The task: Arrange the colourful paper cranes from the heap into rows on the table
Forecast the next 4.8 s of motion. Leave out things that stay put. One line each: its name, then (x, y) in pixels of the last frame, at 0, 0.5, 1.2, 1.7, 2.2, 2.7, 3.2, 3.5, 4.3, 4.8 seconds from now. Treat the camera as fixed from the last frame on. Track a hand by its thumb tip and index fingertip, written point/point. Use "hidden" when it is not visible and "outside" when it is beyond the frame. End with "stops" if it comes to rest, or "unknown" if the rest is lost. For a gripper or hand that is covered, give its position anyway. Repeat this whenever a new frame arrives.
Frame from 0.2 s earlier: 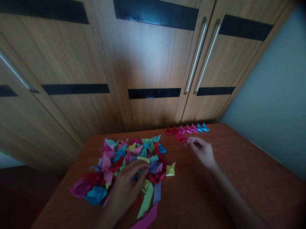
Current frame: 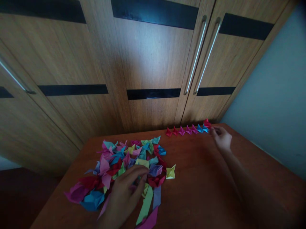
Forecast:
lavender paper crane: (155, 170) (155, 170) (155, 170) (155, 170) (155, 170) (155, 170) (152, 171) (170, 146) (177, 142) (191, 139)
left hand: (145, 176)/(150, 173) (145, 175)/(151, 173) (147, 176)/(154, 175) (141, 176)/(146, 165) (145, 175)/(149, 173) (141, 172)/(145, 172) (142, 173)/(145, 168) (142, 175)/(147, 170) stops
right hand: (212, 128)/(212, 128) (214, 130)/(216, 130) (213, 130)/(215, 130) (210, 139)/(211, 136) (174, 149)/(172, 147) (166, 162)/(162, 156) (161, 171)/(158, 172) (178, 152)/(176, 151) (183, 146)/(182, 145) (197, 143)/(197, 143)

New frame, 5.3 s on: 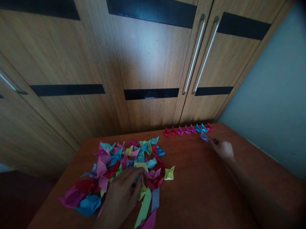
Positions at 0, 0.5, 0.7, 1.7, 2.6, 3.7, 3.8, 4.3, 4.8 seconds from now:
lavender paper crane: (204, 137) (215, 134) (220, 130) (214, 126) stops
pale turquoise paper crane: hidden hidden hidden hidden hidden (142, 174) (144, 172) (147, 176) (153, 168)
left hand: (140, 178)/(144, 172) (141, 178)/(145, 172) (141, 178)/(144, 171) (144, 182)/(151, 176) (137, 179)/(141, 169) (138, 171)/(137, 167) (139, 173)/(138, 164) (143, 178)/(146, 173) (142, 176)/(144, 170)
right hand: (210, 140)/(210, 141) (220, 138)/(222, 139) (224, 133)/(227, 134) (215, 129)/(218, 130) (192, 145)/(189, 144) (151, 178)/(148, 166) (154, 171)/(151, 164) (161, 165)/(153, 167) (166, 167)/(163, 168)

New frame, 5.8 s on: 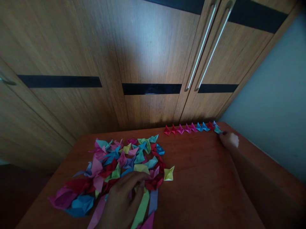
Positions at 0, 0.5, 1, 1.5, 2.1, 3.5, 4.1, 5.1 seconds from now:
yellow paper crane: (141, 169) (141, 169) (144, 172) (134, 170) (147, 196) (214, 132) (213, 132) (215, 137)
left hand: (143, 183)/(150, 179) (127, 171)/(128, 157) (137, 175)/(144, 168) (137, 171)/(140, 166) (149, 188)/(153, 189) (146, 185)/(150, 179) (146, 186)/(150, 180) (148, 188)/(154, 181)
right hand: (220, 134)/(222, 134) (218, 136)/(221, 136) (179, 143)/(179, 141) (166, 157)/(163, 153) (156, 185)/(153, 181) (216, 134)/(217, 135) (215, 135)/(218, 134) (195, 139)/(196, 135)

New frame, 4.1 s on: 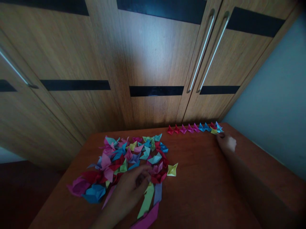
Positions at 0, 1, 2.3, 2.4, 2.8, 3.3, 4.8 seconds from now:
red paper crane: (158, 177) (158, 177) (154, 164) (154, 164) (155, 168) (155, 169) (150, 162)
left hand: (152, 176)/(155, 172) (153, 180)/(159, 174) (144, 171)/(147, 169) (144, 171)/(147, 169) (147, 173)/(151, 171) (146, 176)/(153, 174) (138, 166)/(141, 162)
right hand: (218, 135)/(220, 134) (197, 138)/(198, 134) (159, 170)/(156, 161) (160, 169)/(155, 162) (161, 165)/(158, 166) (158, 164)/(155, 166) (159, 168)/(158, 161)

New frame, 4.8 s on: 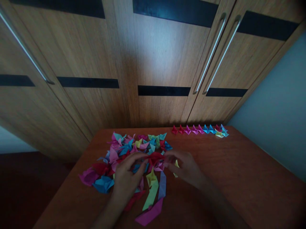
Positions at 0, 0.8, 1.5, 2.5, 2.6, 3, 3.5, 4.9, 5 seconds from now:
red paper crane: (155, 158) (157, 158) (207, 140) (213, 133) stops
yellow paper crane: (152, 178) (152, 178) (152, 178) (152, 178) (152, 178) (152, 178) (152, 178) (160, 164) (159, 165)
left hand: (145, 160)/(148, 156) (147, 162)/(149, 158) (150, 166)/(154, 163) (151, 166)/(155, 164) (152, 165)/(155, 164) (152, 165)/(155, 163) (151, 165)/(154, 162) (153, 165)/(158, 164) (152, 167)/(157, 166)
right hand: (165, 164)/(164, 157) (164, 162)/(163, 158) (213, 142)/(214, 143) (217, 137)/(218, 137) (216, 137)/(218, 138) (216, 137)/(217, 136) (217, 137)/(218, 135) (167, 168)/(164, 167) (168, 168)/(164, 167)

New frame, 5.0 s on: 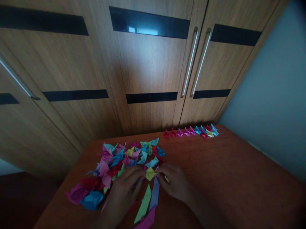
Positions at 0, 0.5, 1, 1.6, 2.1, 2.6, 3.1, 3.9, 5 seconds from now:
yellow paper crane: (150, 174) (174, 146) (199, 137) stops
yellow paper crane: (167, 179) (167, 179) (167, 179) (167, 179) (167, 179) (163, 180) (152, 177) (155, 167) (192, 136)
left hand: (143, 177)/(147, 175) (141, 178)/(146, 176) (143, 179)/(148, 179) (140, 178)/(146, 173) (146, 190)/(154, 190) (152, 199)/(160, 198) (145, 180)/(149, 178) (142, 177)/(146, 174) (144, 183)/(151, 179)
right hand: (159, 175)/(155, 175) (179, 151)/(179, 152) (202, 140)/(204, 141) (208, 139)/(210, 141) (170, 163)/(167, 163) (168, 173)/(169, 175) (161, 173)/(160, 174) (163, 170)/(161, 170) (195, 140)/(198, 141)

